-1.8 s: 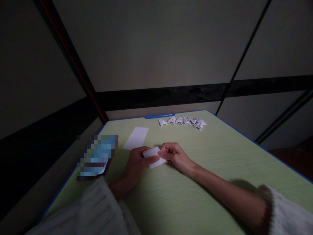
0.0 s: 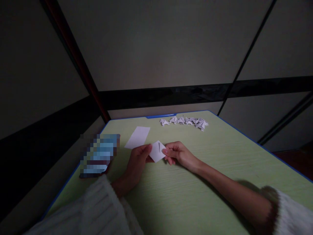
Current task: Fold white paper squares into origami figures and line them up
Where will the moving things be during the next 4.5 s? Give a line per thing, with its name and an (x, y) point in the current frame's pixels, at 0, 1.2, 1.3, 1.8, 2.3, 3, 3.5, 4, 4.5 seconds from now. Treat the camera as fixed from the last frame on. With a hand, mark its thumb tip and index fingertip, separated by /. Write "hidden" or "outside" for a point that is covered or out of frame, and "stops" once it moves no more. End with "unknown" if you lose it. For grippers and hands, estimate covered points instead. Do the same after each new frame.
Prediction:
folded white origami paper: (157, 151) (159, 157) (159, 158) (157, 159) (157, 158) (157, 158) (156, 160) (158, 157) (159, 151)
left hand: (154, 146)/(158, 150) (162, 160)/(160, 155) (163, 160)/(160, 156) (163, 158)/(159, 156) (163, 158)/(160, 156) (163, 156)/(160, 155) (162, 158)/(158, 153) (163, 156)/(160, 153) (157, 148)/(159, 149)
right hand: (162, 150)/(167, 159) (166, 159)/(164, 157) (166, 159)/(163, 158) (163, 158)/(165, 154) (162, 152)/(167, 156) (161, 154)/(166, 157) stops

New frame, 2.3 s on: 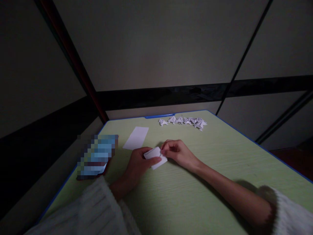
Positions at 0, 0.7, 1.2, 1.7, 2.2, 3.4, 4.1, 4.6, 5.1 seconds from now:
folded white origami paper: (156, 158) (156, 159) (155, 160) (157, 157) (157, 152) (166, 151) (165, 154) (162, 151) (161, 152)
left hand: (162, 158)/(158, 157) (162, 157)/(159, 156) (161, 158)/(156, 154) (161, 157)/(158, 154) (155, 148)/(157, 149) (160, 156)/(164, 148) (161, 159)/(162, 155) (156, 150)/(155, 153) (157, 152)/(155, 153)
right hand: (160, 153)/(166, 156) (159, 154)/(165, 157) (158, 156)/(164, 158) (159, 155)/(166, 158) (158, 156)/(163, 154) (166, 146)/(167, 148) (164, 148)/(166, 151) (161, 147)/(164, 150) (156, 154)/(155, 155)

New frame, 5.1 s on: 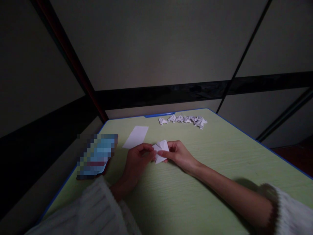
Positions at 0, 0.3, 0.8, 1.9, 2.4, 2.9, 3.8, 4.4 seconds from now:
left hand: (157, 151)/(155, 152) (156, 151)/(155, 154) (157, 154)/(150, 151) (156, 152)/(154, 147) (157, 152)/(155, 147) (157, 153)/(155, 153) (158, 157)/(160, 158) (161, 153)/(161, 160)
right hand: (156, 154)/(155, 155) (156, 153)/(156, 154) (158, 155)/(158, 159) (156, 153)/(157, 156) (158, 155)/(159, 156) (158, 154)/(160, 157) (158, 152)/(159, 155) (159, 152)/(163, 158)

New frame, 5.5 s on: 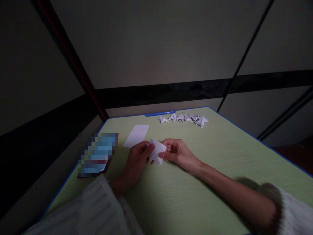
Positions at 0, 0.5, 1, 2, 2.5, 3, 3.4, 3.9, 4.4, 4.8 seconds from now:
folded white origami paper: (157, 151) (157, 150) (151, 146) (156, 149) (157, 151) (154, 151) stops
left hand: (155, 145)/(154, 153) (154, 144)/(153, 151) (153, 143)/(153, 148) (160, 152)/(159, 153) (161, 153)/(160, 152) (160, 150)/(159, 151) (160, 152)/(158, 154) (160, 151)/(159, 152) (159, 148)/(159, 149) (161, 150)/(160, 150)
right hand: (158, 158)/(160, 152) (162, 150)/(161, 142) (161, 160)/(158, 148) (162, 148)/(164, 150) (161, 146)/(164, 148) (159, 146)/(162, 148) (157, 148)/(163, 155) (159, 146)/(163, 155) (159, 145)/(163, 150) (160, 147)/(164, 145)

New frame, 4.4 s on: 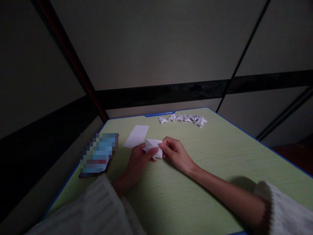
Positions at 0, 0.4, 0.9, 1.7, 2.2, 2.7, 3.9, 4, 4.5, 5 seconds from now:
folded white origami paper: (154, 149) (154, 150) (155, 153) (155, 151) (153, 150) (152, 148) (160, 159) stops
left hand: (159, 148)/(158, 149) (161, 150)/(160, 149) (162, 154)/(160, 153) (161, 153)/(160, 153) (159, 150)/(159, 153) (157, 148)/(158, 150) (161, 152)/(160, 160) (162, 154)/(161, 161) (164, 161)/(163, 161) (164, 160)/(164, 160)
right hand: (159, 145)/(162, 150) (160, 147)/(163, 145) (161, 153)/(163, 154) (165, 152)/(162, 154) (163, 152)/(162, 152) (159, 150)/(163, 151) (163, 155)/(161, 148) (163, 156)/(162, 150) (164, 156)/(163, 158) (166, 154)/(165, 160)

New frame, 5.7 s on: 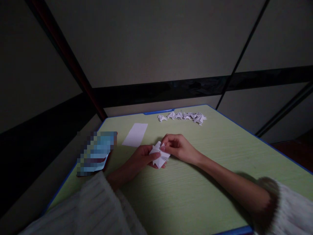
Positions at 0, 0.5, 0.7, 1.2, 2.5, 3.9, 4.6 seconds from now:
left hand: (164, 154)/(163, 157) (160, 151)/(162, 154) (159, 151)/(162, 154) (160, 150)/(161, 155) (161, 150)/(161, 156) (157, 146)/(157, 154) (160, 150)/(158, 153)

